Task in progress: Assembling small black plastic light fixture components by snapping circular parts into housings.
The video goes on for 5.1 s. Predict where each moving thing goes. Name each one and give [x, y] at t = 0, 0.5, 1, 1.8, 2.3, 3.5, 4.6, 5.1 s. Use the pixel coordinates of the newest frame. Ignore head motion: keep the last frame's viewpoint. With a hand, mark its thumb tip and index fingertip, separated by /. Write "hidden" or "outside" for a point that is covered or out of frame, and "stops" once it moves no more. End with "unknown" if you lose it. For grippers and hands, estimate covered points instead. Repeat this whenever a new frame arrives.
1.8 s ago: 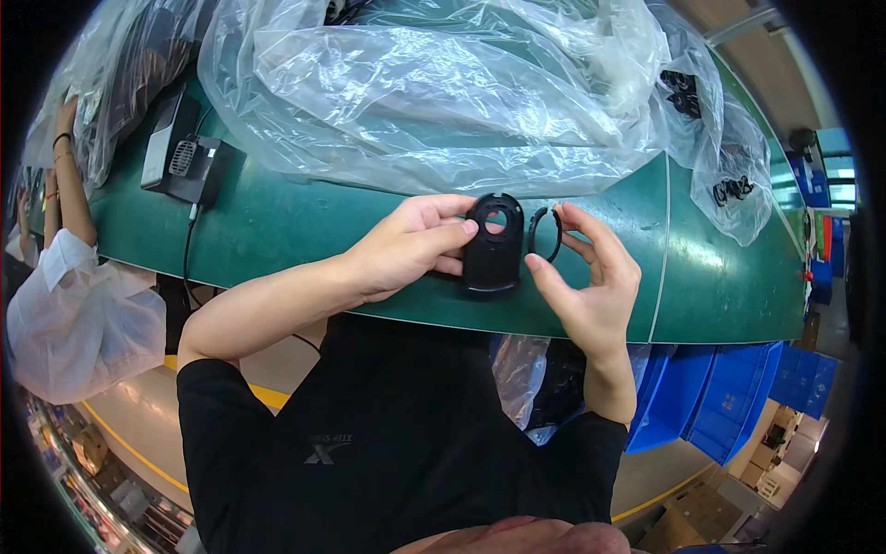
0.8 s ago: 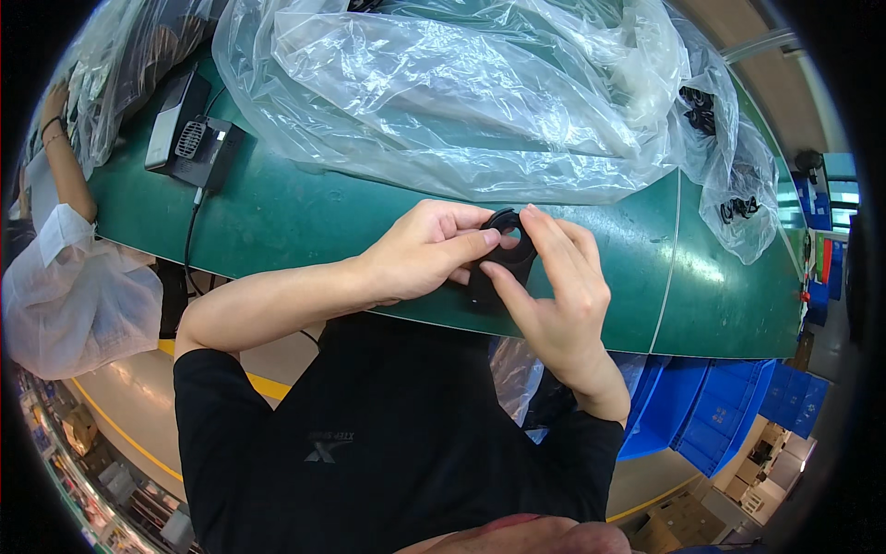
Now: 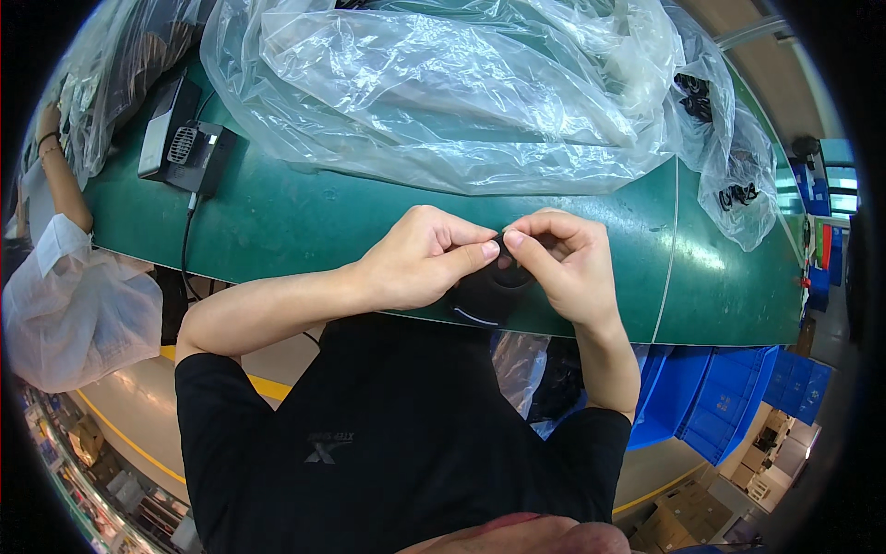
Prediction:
black plastic housing with round hole: [493, 283] [501, 249] [505, 243] [514, 255] [513, 256] [486, 269] [471, 280] [507, 273]
thin black snap ring: [509, 259] [510, 222] [514, 224] [523, 245] [520, 243] [490, 240] hidden [518, 252]
left hand: [494, 246]/[502, 260] [495, 228]/[508, 211] [496, 250]/[514, 220] [494, 263]/[513, 233] [494, 267]/[513, 238] [498, 255]/[512, 227] [489, 239]/[499, 239] [498, 256]/[510, 259]
right hand: [510, 238]/[506, 234] [517, 254]/[540, 200] [516, 251]/[546, 211] [520, 278]/[533, 262] [522, 270]/[545, 258] [519, 255]/[527, 242] [504, 251]/[497, 245] [551, 234]/[540, 232]

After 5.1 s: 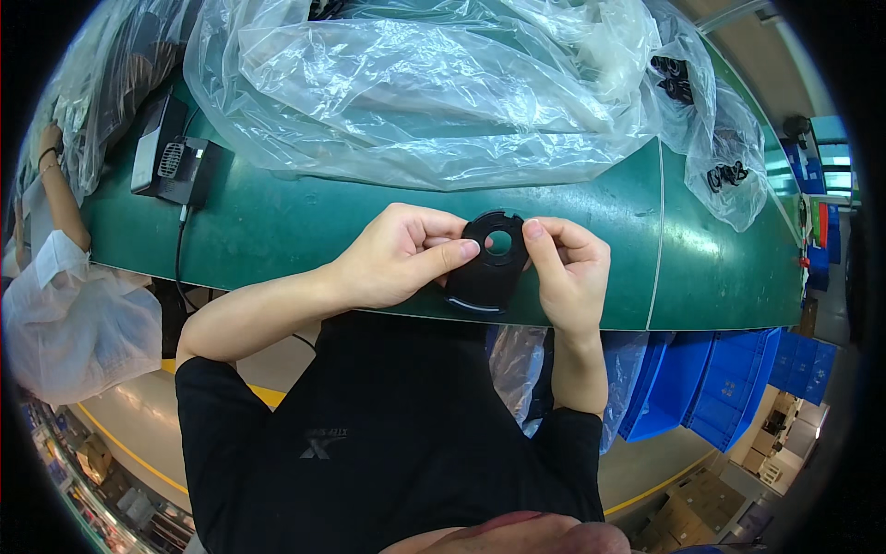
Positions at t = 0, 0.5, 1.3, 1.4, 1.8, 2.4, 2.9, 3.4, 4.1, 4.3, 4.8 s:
black plastic housing with round hole: [487, 265] [489, 258] [488, 254] [487, 251] [482, 243] [482, 251] [494, 384] hidden hidden hidden hidden
thin black snap ring: [497, 242] [498, 232] [495, 229] [492, 226] [488, 223] [487, 226] hidden hidden hidden hidden hidden
left hand: [476, 247]/[489, 250] [471, 242]/[491, 239] [473, 255]/[491, 234] [472, 254]/[489, 231] [472, 251]/[485, 223] [476, 247]/[485, 231] [459, 276]/[469, 296] [460, 258]/[468, 268] [479, 283]/[490, 279] [470, 257]/[482, 244] [470, 253]/[481, 239]
right hand: [528, 222]/[518, 222] [525, 235]/[522, 206] [516, 232]/[523, 200] [515, 228]/[527, 197] [492, 232]/[507, 196] [501, 251]/[502, 219] [508, 389]/[509, 372] [540, 396]/[537, 400] [625, 365]/[627, 342] [613, 139]/[610, 115] outside

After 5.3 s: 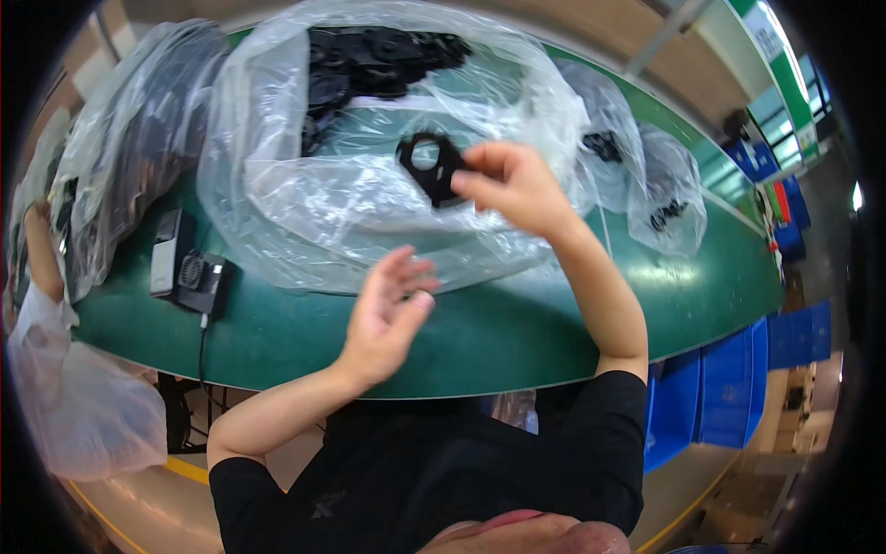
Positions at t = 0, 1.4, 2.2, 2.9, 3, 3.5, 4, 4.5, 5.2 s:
black plastic housing with round hole: [435, 168] [461, 338] [461, 334] [466, 329] [466, 330] [465, 333] [457, 333] stops
black circular insert disc: hidden hidden [615, 155] [467, 306] [466, 306] [465, 312] [452, 312] stops
left hand: [423, 300]/[411, 249] [459, 317]/[465, 316] [453, 314]/[460, 312] [461, 316]/[475, 299] [460, 316]/[474, 301] [462, 321]/[474, 300] [445, 317]/[456, 303] stops
right hand: [454, 180]/[453, 169] [618, 152]/[619, 145] [620, 157]/[618, 155] [487, 304]/[490, 296] [485, 305]/[489, 296] [480, 308]/[478, 293] [517, 292]/[509, 282] [647, 217]/[655, 221] [651, 220]/[656, 219]

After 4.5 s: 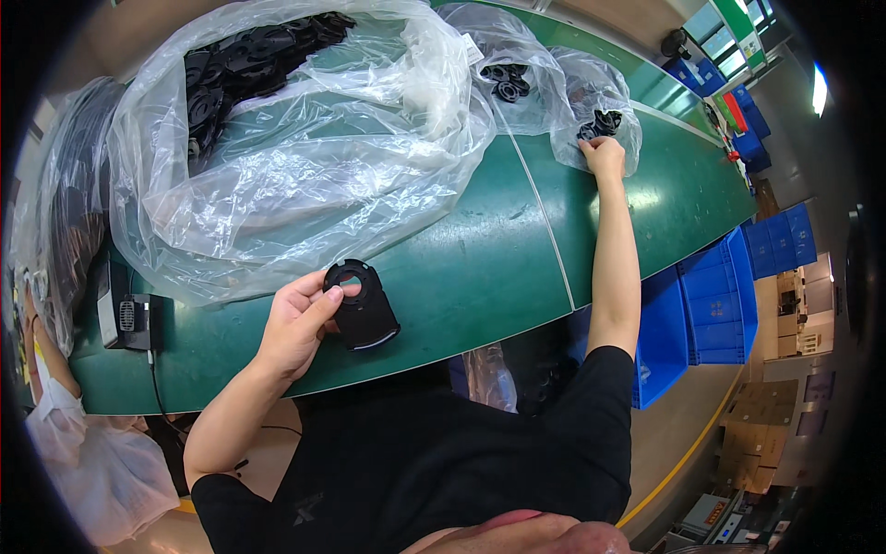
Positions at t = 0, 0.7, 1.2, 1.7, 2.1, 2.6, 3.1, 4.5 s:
black circular insert disc: [350, 284] [352, 287] [355, 292] [354, 291] [352, 292] [354, 289] [365, 294] [369, 288]
thin black snap ring: hidden hidden [595, 133] [601, 143] [599, 136] [596, 130] [446, 262] [410, 274]
left hand: [341, 288]/[355, 274] [340, 291]/[356, 279] [343, 295]/[359, 285] [343, 294]/[358, 284] [342, 296]/[357, 286] [343, 292]/[359, 281] [352, 292]/[369, 286] [350, 295]/[372, 276]
right hand: [584, 143]/[593, 145] [588, 145]/[595, 143] [598, 133]/[601, 128] [613, 140]/[612, 136] [611, 135]/[611, 130] [606, 134]/[603, 122] [466, 285]/[445, 272] [410, 293]/[418, 238]

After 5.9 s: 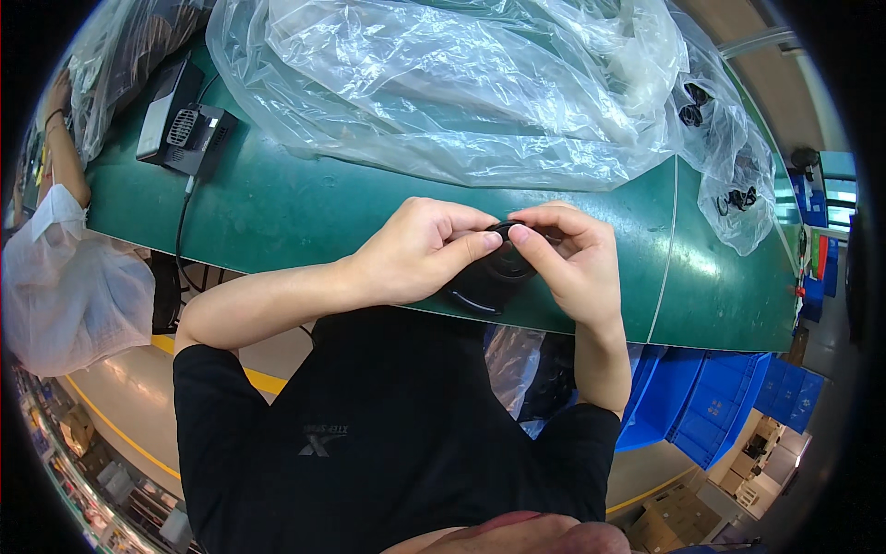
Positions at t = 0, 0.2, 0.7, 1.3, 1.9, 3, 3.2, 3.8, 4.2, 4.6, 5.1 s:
black plastic housing with round hole: [491, 271] [490, 274] [500, 261] [497, 242] [499, 247] [460, 264] [458, 276] [451, 280] [492, 265] [482, 248] [501, 270]
thin black snap ring: [508, 249] [508, 252] [514, 233] [509, 223] [508, 231] [468, 237] [473, 238] [486, 240] [497, 241] stops
left hand: [492, 241]/[502, 240] [489, 239]/[491, 249] [497, 242]/[511, 232] [490, 246]/[503, 208] [487, 256]/[502, 224] [487, 241]/[496, 231] [482, 238]/[487, 233] [474, 242]/[483, 236] [489, 249]/[506, 220] [485, 248]/[501, 214] [488, 258]/[508, 215]
right hand: [517, 231]/[513, 218] [510, 234]/[508, 222] [521, 239]/[530, 205] [513, 249]/[537, 216] [516, 255]/[541, 222] [499, 251]/[505, 240] [493, 251]/[495, 241] [486, 255]/[489, 242] [519, 241]/[527, 222] [507, 241]/[525, 224] [527, 245]/[538, 235]

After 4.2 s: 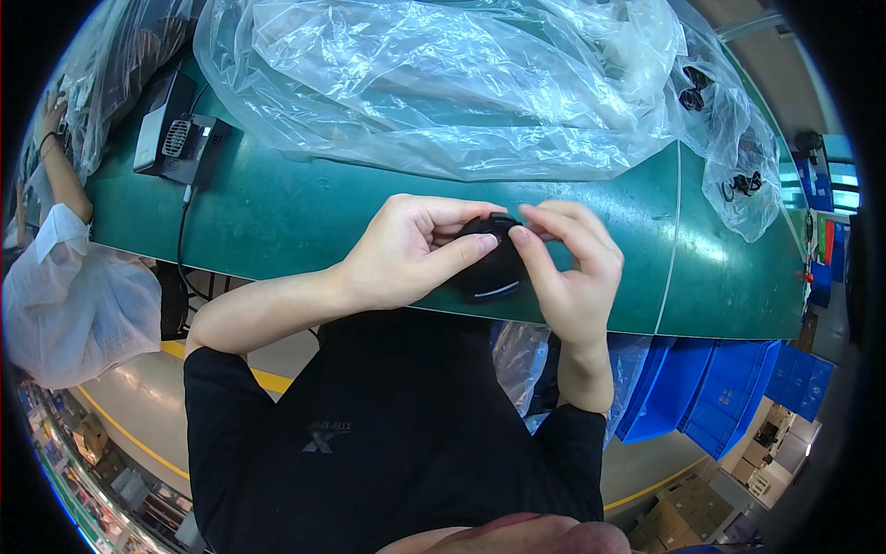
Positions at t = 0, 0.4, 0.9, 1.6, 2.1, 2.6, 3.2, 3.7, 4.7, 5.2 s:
black plastic housing with round hole: [490, 260] [478, 244] [499, 265] [479, 271] [481, 281] [473, 291] [493, 288] [504, 269] [499, 290] [498, 365]
black circular insert disc: hidden hidden hidden hidden hidden hidden hidden [504, 242] [503, 268] hidden
thin black snap ring: [494, 235] [495, 236] [496, 237] hidden hidden hidden [488, 261] [504, 241] [503, 265] hidden
left hand: [486, 244]/[503, 214] [482, 243]/[498, 208] [485, 253]/[504, 209] [476, 235]/[491, 224] [474, 237]/[490, 234] [473, 241]/[483, 238] [482, 246]/[502, 229] [487, 255]/[506, 238] [487, 256]/[504, 264] [476, 231]/[498, 233]
right hand: [517, 234]/[524, 215] [504, 235]/[522, 217] [525, 238]/[535, 228] [503, 245]/[510, 233] [499, 248]/[498, 234] [492, 253]/[489, 244] [515, 243]/[510, 238] [514, 253]/[524, 216] [528, 249]/[513, 241] [524, 350]/[523, 333]

